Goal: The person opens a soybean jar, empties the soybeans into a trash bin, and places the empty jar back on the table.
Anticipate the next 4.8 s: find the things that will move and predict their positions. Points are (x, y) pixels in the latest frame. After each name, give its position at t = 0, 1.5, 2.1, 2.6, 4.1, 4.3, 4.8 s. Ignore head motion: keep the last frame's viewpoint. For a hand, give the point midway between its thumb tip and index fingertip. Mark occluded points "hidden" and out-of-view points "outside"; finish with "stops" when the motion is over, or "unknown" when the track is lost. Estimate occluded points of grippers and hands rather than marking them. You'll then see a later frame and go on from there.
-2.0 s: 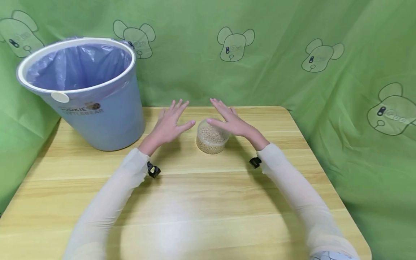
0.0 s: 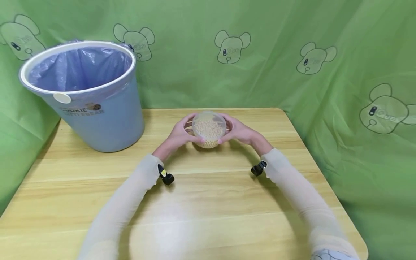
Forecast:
clear plastic jar: (209, 132) (191, 115) (190, 113) (193, 108) (193, 121) (193, 114) (196, 109)
round translucent lid: (209, 126) (190, 106) (189, 104) (192, 100) (191, 112) (191, 106) (176, 92)
soybeans: (209, 134) (190, 114) (189, 112) (192, 107) (193, 121) (192, 114) (196, 111)
left hand: (211, 127) (197, 105) (196, 102) (197, 99) (194, 111) (195, 105) (181, 93)
right hand: (227, 129) (204, 111) (202, 111) (206, 106) (205, 116) (205, 112) (208, 108)

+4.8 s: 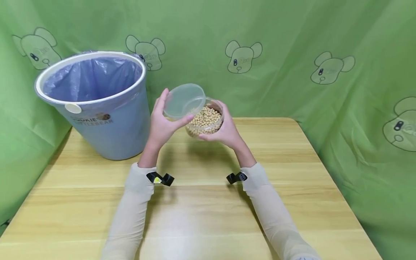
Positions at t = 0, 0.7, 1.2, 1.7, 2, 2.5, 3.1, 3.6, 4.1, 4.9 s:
clear plastic jar: (205, 119) (218, 110) (220, 108) (220, 108) (218, 109) (220, 110) (220, 109) (217, 110) (223, 100) (168, 55)
round translucent lid: (185, 102) (179, 123) (184, 137) (186, 140) (187, 140) (182, 138) stops
soybeans: (205, 121) (218, 112) (220, 111) (220, 111) (218, 112) (220, 113) (221, 112) (217, 113) (222, 104) (170, 61)
left hand: (189, 102) (185, 121) (191, 134) (192, 139) (193, 140) (197, 125) (141, 79) (117, 95) stops
right hand: (217, 117) (231, 111) (233, 110) (233, 110) (232, 111) (234, 110) (233, 109) (230, 111) (235, 101) (183, 51)

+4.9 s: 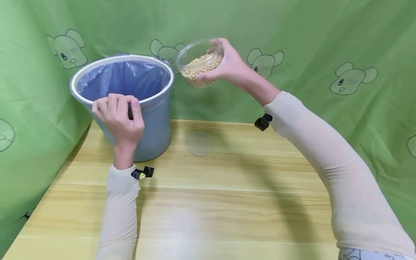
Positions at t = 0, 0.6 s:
clear plastic jar: (200, 64) (181, 59)
soybeans: (201, 70) (182, 66)
right hand: (215, 61) (194, 56)

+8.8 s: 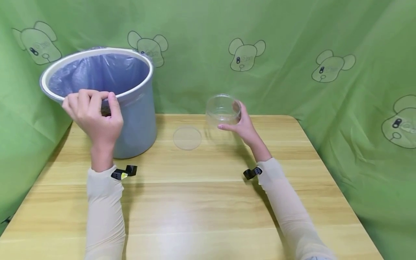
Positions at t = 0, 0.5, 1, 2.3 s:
clear plastic jar: (223, 113) (221, 124) (221, 128) (218, 130)
right hand: (237, 113) (236, 120) (234, 124) (233, 132)

